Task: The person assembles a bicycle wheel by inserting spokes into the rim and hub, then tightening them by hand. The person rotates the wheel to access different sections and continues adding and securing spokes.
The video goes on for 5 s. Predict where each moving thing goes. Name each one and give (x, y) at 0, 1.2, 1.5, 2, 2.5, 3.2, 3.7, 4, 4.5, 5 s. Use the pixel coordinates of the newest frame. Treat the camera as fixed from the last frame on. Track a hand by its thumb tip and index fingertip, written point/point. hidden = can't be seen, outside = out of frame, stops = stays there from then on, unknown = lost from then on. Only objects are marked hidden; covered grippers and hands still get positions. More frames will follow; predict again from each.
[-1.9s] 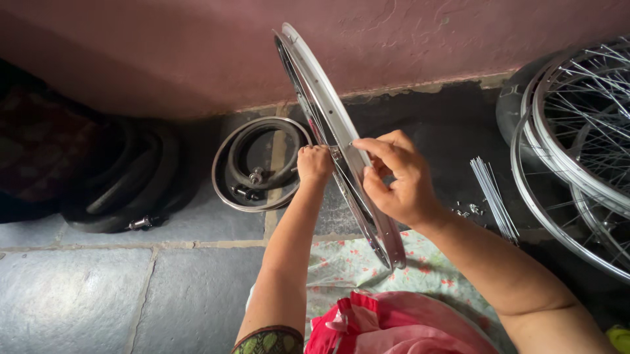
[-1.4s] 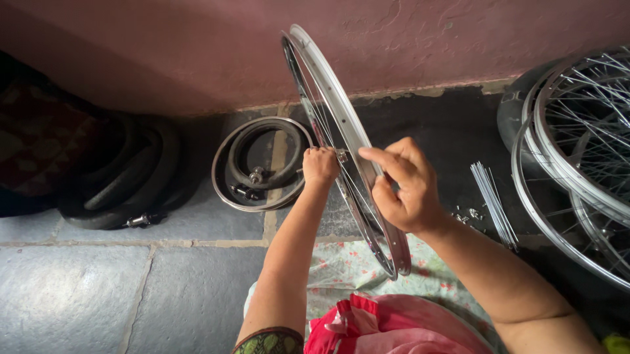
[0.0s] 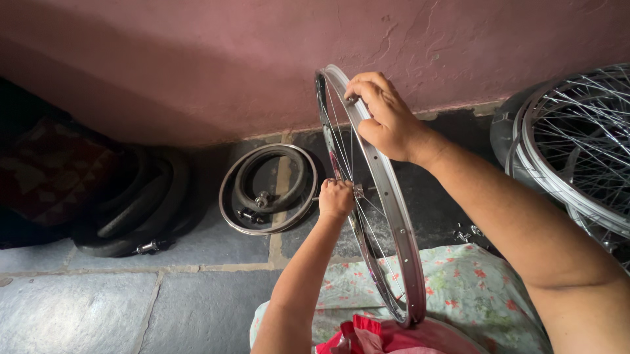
partly spoked silver bicycle wheel with hub: (362, 192) (337, 170) (342, 169) (352, 171) (355, 174) (359, 174) (364, 176) (364, 177) (359, 180) (367, 179)
left hand: (351, 187)/(346, 187) (339, 172)/(334, 176) (337, 173)/(331, 178) (338, 176)/(340, 178) (339, 177)/(342, 181) (344, 180)/(346, 181) (349, 178)/(349, 182) (352, 177)/(349, 182) (349, 183)/(348, 186) (355, 183)/(353, 185)
right hand: (371, 122)/(352, 96) (378, 259)/(356, 220) (381, 245)/(368, 218) (396, 252)/(390, 234) (400, 261)/(396, 254) (396, 272)/(384, 271) (410, 274)/(393, 275) (415, 273)/(398, 276) (396, 232)/(409, 210) (395, 171)/(383, 136)

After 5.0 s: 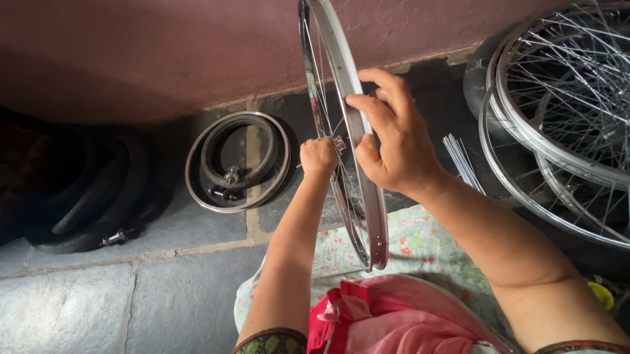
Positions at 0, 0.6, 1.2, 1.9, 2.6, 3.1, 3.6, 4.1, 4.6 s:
partly spoked silver bicycle wheel with hub: (342, 144) (339, 142) (352, 143) (344, 142) (357, 139) (357, 138) (358, 136) (354, 137) (317, 134)
left hand: (329, 146)/(328, 149) (326, 141)/(323, 144) (342, 144)/(335, 150) (333, 145)/(325, 151) (353, 138)/(344, 149) (345, 144)/(342, 149) (346, 142)/(344, 147) (343, 146)/(340, 148) (326, 137)/(323, 139)
right hand: (369, 136)/(354, 98) (385, 236)/(381, 192) (430, 184)/(432, 141) (390, 192)/(388, 155) (417, 176)/(424, 145) (416, 175)/(423, 165) (421, 176)/(419, 169) (417, 185)/(438, 154) (365, 240)/(364, 220)

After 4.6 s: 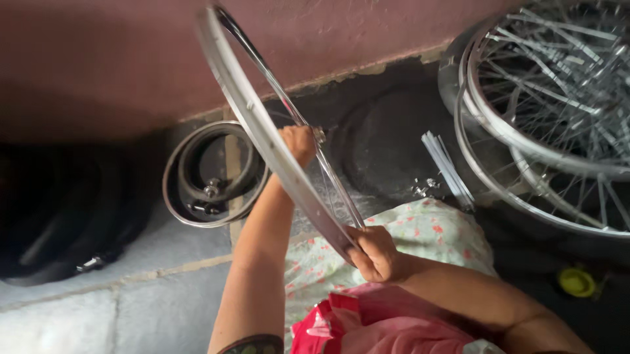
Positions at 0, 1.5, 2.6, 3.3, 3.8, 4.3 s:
partly spoked silver bicycle wheel with hub: (297, 140) (266, 165) (276, 166) (273, 178) (277, 183) (277, 185)
single thin metal spoke: hidden (444, 170) (355, 184) stops
left hand: (307, 141)/(305, 143) (278, 162)/(273, 166) (286, 165)/(285, 160) (279, 176)/(277, 176) (283, 177)/(283, 179) (280, 216)/(258, 208)
right hand: (353, 244)/(349, 225) (445, 195)/(453, 193) (330, 196)/(330, 195) (320, 173)/(313, 162) (303, 191)/(293, 168) (302, 187)/(294, 168)

